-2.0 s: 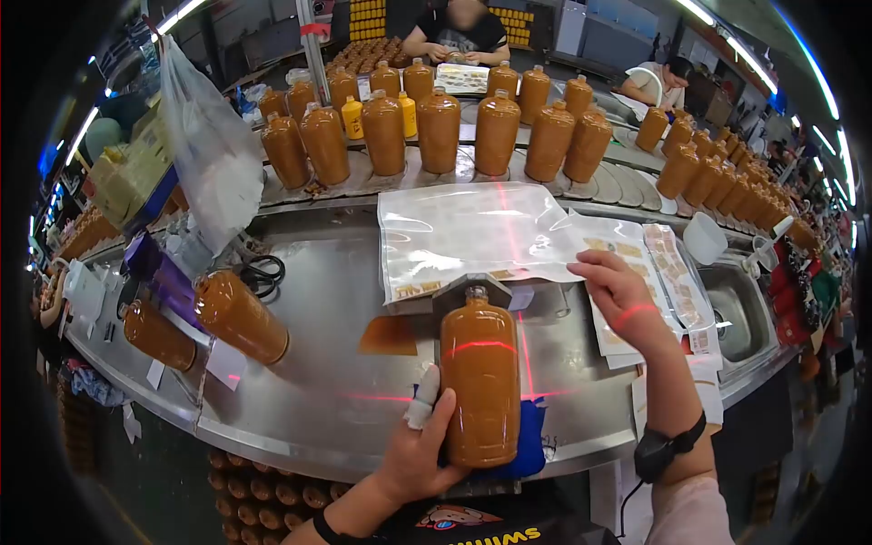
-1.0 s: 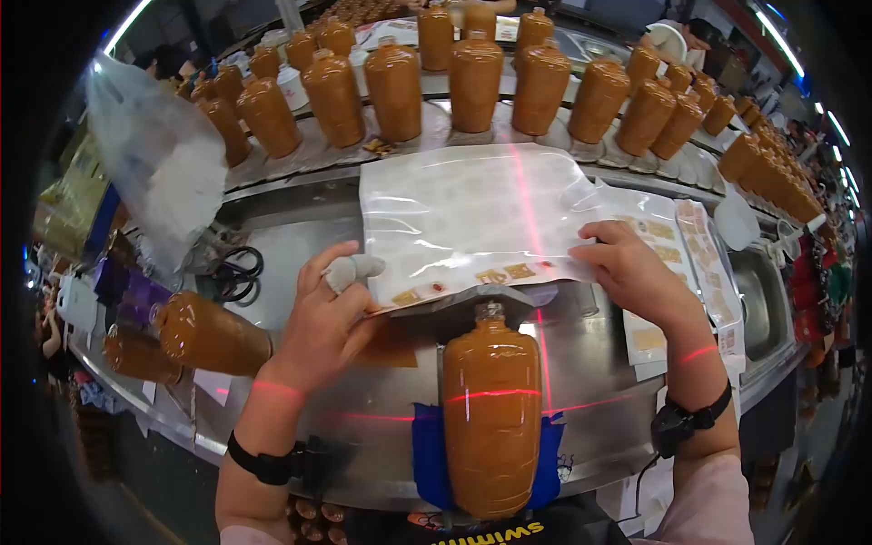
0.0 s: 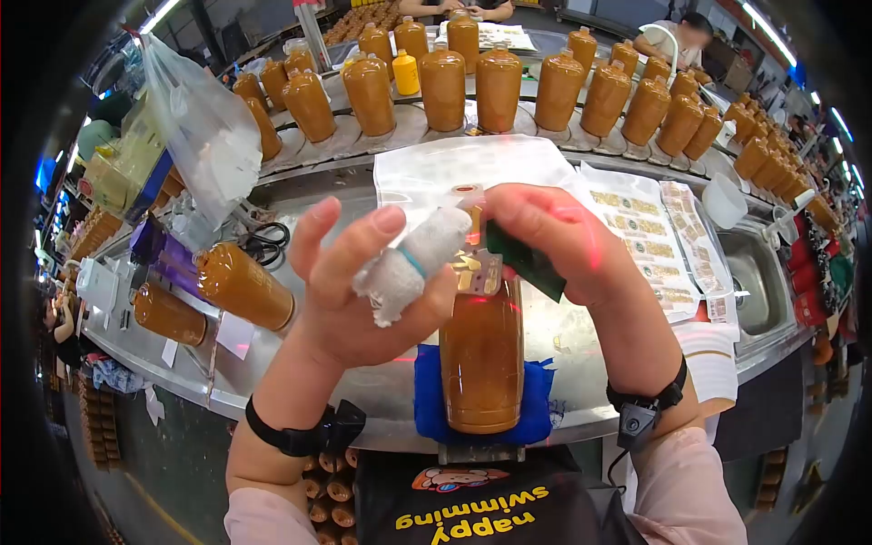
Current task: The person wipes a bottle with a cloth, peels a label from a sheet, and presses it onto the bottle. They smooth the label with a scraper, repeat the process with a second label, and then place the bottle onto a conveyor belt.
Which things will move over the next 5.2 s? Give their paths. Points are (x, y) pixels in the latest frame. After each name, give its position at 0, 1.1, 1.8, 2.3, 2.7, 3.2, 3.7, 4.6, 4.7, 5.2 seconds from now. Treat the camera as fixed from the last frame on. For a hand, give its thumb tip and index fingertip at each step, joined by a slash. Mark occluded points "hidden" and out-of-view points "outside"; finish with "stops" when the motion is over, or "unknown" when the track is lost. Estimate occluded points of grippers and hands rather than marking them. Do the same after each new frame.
gold character decal label: (473, 252) (543, 279) (487, 328) stops
dark green scraper: (525, 262) hidden (532, 294) (534, 296) (531, 295) (532, 295) (531, 294) (540, 328) (538, 331) (536, 335)
left hand: (421, 275)/(438, 281) (461, 323)/(465, 283) (483, 358)/(439, 285) (481, 352)/(442, 285) unknown
right hand: (486, 203)/(459, 227) (554, 272)/(566, 262) (496, 308)/(509, 292) (493, 305)/(510, 295) (491, 304)/(511, 292) (490, 303)/(510, 292) (489, 305)/(509, 293) (515, 347)/(526, 277) (509, 356)/(527, 277) (498, 365)/(527, 277)

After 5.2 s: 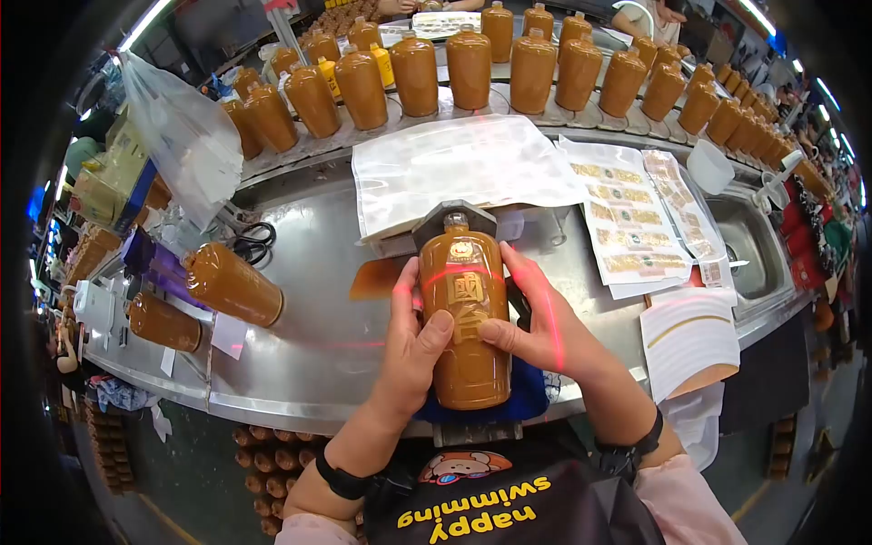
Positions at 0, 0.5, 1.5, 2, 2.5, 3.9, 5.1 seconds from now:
dark green scraper: (518, 301) (517, 302) (548, 268) (517, 250) (508, 240) (535, 251) (514, 251)
left hand: (449, 311)/(419, 258) (450, 266)/(434, 239) (447, 257)/(438, 233) (452, 245)/(449, 231) (452, 241)/(445, 237) (437, 250)/(436, 242) (452, 253)/(443, 238)
right hand: (480, 334)/(504, 245) (480, 334)/(502, 245) (542, 247)/(534, 218) (500, 225)/(482, 210) (529, 288)/(491, 243) (524, 236)/(516, 215) (520, 288)/(479, 249)

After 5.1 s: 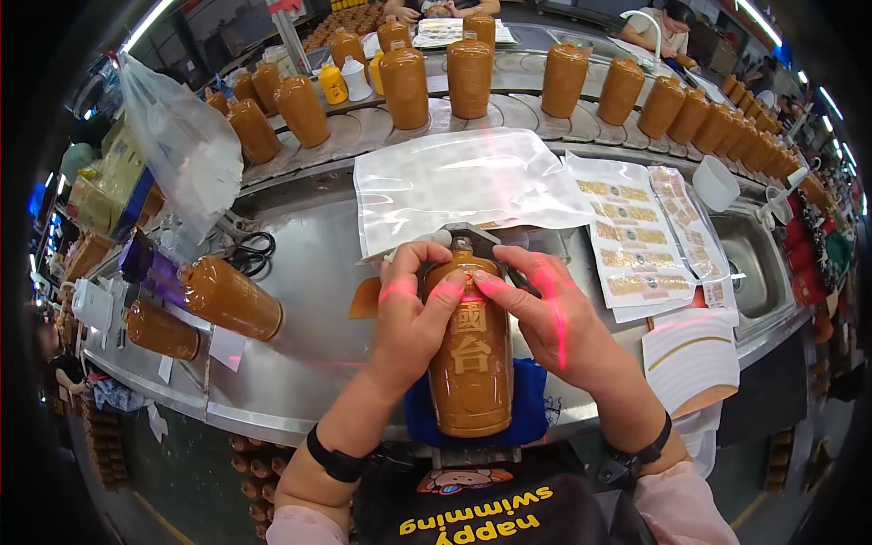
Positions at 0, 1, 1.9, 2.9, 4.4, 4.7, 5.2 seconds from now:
dark green scraper: (519, 279) (514, 281) (541, 277) (482, 239) (531, 334) (535, 335) (540, 338)
left hand: (455, 280)/(446, 263) (447, 272)/(445, 258) (468, 341)/(482, 302) (420, 331)/(414, 274) (466, 297)/(438, 245) (491, 310)/(441, 250) (461, 293)/(448, 252)
right hand: (524, 316)/(484, 279) (521, 314)/(484, 278) (534, 266)/(534, 243) (478, 270)/(470, 245) (535, 314)/(531, 305) (540, 317)/(534, 307) (545, 318)/(539, 309)

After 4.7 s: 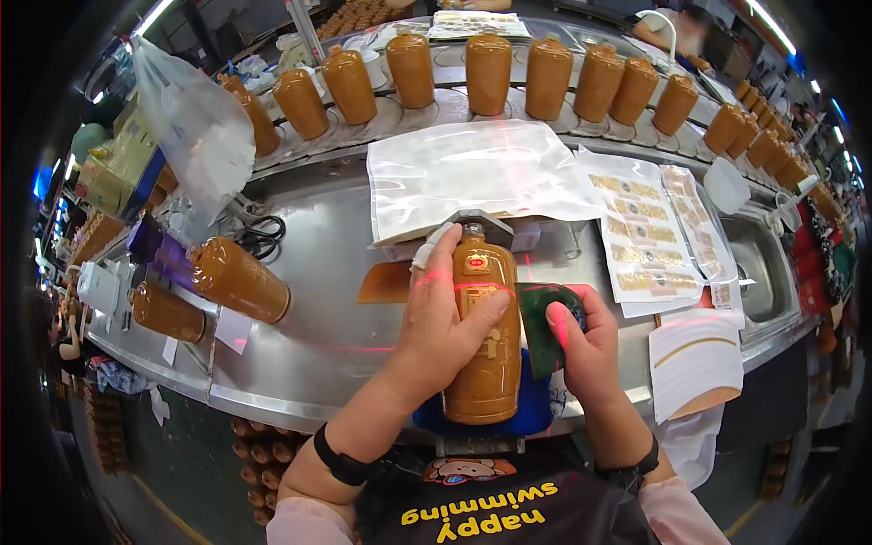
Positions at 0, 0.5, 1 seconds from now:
left hand: (503, 296)/(454, 236) (473, 279)/(461, 238) (455, 288)/(446, 243)

